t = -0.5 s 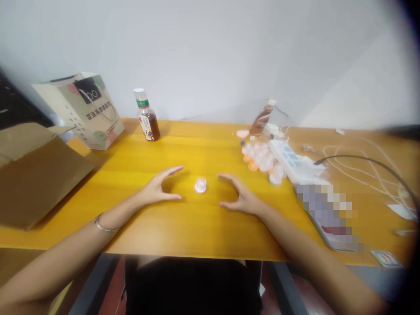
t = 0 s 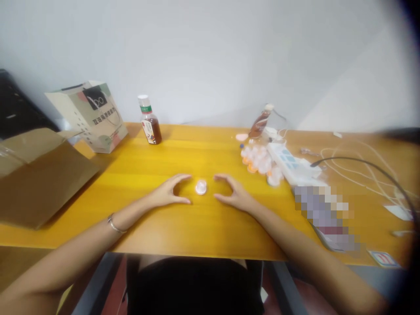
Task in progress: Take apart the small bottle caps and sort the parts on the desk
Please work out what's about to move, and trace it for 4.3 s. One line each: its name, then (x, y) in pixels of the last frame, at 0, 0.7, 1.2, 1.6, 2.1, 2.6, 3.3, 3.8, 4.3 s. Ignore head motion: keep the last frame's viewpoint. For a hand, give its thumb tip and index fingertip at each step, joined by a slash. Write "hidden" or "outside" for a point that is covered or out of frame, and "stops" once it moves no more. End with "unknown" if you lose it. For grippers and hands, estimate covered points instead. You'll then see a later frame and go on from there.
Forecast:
clear plastic cap cover: hidden hidden hidden hidden hidden hidden hidden (215, 166) (222, 152)
left hand: (189, 201)/(193, 177) (200, 192)/(199, 188) (201, 196)/(200, 190) (201, 196)/(200, 190) (201, 196)/(201, 188) (201, 195)/(200, 188) (200, 195)/(201, 189) (203, 196)/(202, 188) (203, 196)/(202, 188)
right hand: (215, 195)/(215, 177) (198, 187)/(202, 183) (199, 190)/(202, 176) (202, 191)/(201, 177) (202, 192)/(201, 176) (201, 192)/(200, 179) (200, 192)/(201, 180) (216, 168)/(217, 161) (222, 152)/(226, 145)

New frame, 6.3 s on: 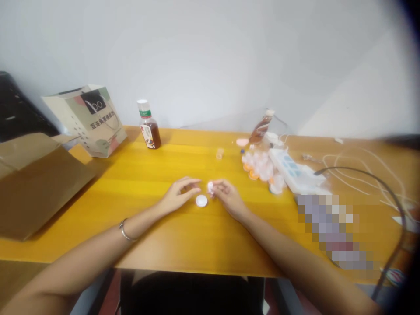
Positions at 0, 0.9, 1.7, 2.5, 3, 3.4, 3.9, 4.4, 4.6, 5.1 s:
small pinkish-white spout: (211, 187) (206, 191) (206, 191) (199, 186) (199, 186) (202, 189) (203, 190) (203, 189) (204, 188) (199, 186)
left hand: (200, 191)/(202, 183) (201, 197)/(209, 187) (202, 198)/(209, 189) (198, 190)/(203, 180) (199, 190)/(205, 182) (202, 192)/(202, 186) (201, 190)/(205, 190) (202, 188)/(204, 187) (203, 193)/(205, 180) (199, 192)/(202, 184)
right hand: (211, 187)/(213, 186) (208, 191)/(204, 191) (208, 188)/(204, 191) (226, 178)/(224, 176) (213, 182)/(210, 182) (204, 191)/(204, 190) (207, 189)/(207, 194) (205, 189)/(205, 187) (205, 187)/(208, 189) (219, 177)/(220, 180)

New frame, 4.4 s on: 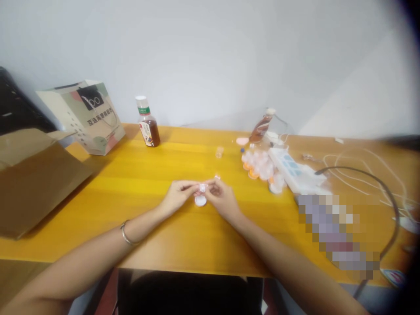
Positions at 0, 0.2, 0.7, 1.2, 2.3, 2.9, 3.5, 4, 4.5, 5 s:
white round cap body: (200, 199) (200, 199) (200, 199) (200, 199) (200, 199) (200, 200) (200, 198) (201, 198) (197, 167) (200, 164)
small pinkish-white spout: (202, 187) (203, 187) (198, 184) (199, 185) (233, 178) stops
left hand: (201, 187)/(203, 186) (202, 192)/(204, 179) (198, 190)/(201, 183) (200, 190)/(201, 183) (198, 189)/(203, 180) (199, 209)/(203, 193) (199, 207)/(201, 196) (200, 206)/(203, 198) (199, 171)/(198, 167) (196, 171)/(195, 165)
right hand: (204, 188)/(204, 186) (204, 186)/(207, 188) (218, 176)/(219, 178) (215, 177)/(213, 177) (236, 175)/(234, 179) (212, 181)/(211, 176) (201, 209)/(204, 195) (202, 205)/(203, 199) stops

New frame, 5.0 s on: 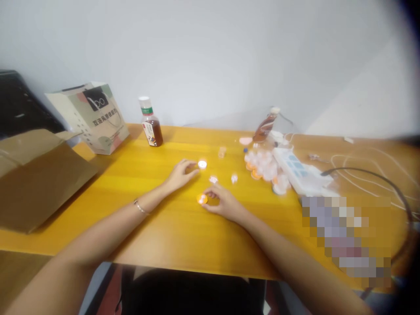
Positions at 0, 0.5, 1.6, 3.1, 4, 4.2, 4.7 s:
tiny white plastic piece: hidden hidden hidden hidden (191, 184) (183, 185) (183, 185)
left hand: (198, 171)/(197, 165) (204, 200)/(204, 201) (196, 193)/(194, 194) (207, 199)/(203, 201) (191, 184)/(189, 184) (180, 180)/(179, 181) (181, 185)/(183, 184)

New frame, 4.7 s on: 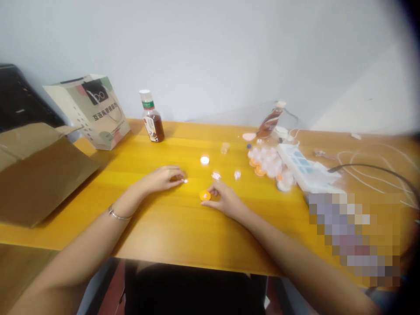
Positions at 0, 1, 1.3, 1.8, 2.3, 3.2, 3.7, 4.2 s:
left hand: (183, 181)/(185, 180) (205, 196)/(202, 195) (205, 195)/(204, 197) (207, 196)/(203, 196) (179, 174)/(177, 174) (199, 167)/(198, 161) (207, 161)/(205, 157) (204, 195)/(204, 193)

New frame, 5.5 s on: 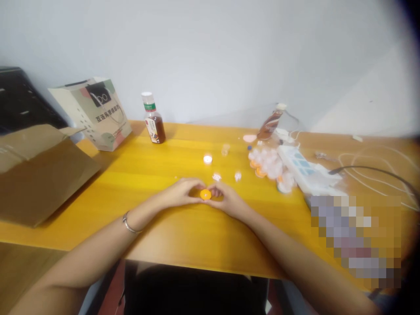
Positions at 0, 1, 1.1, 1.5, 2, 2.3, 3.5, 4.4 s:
orange plastic disc: (205, 194) hidden hidden hidden (184, 157) stops
small white washer: hidden (205, 196) (205, 196) (205, 196) (205, 196) (205, 196) (176, 165) (170, 165)
left hand: (203, 201)/(206, 190) (190, 164)/(194, 160) (202, 166)/(208, 162) (197, 163)/(205, 159) (181, 169)/(187, 161) (200, 189)/(207, 183) (178, 166)/(177, 168) (170, 164)/(170, 165)
right hand: (205, 201)/(207, 193) (214, 186)/(212, 182) (214, 186)/(211, 183) (215, 187)/(211, 183) (215, 186)/(211, 184) (220, 181)/(217, 181) unknown

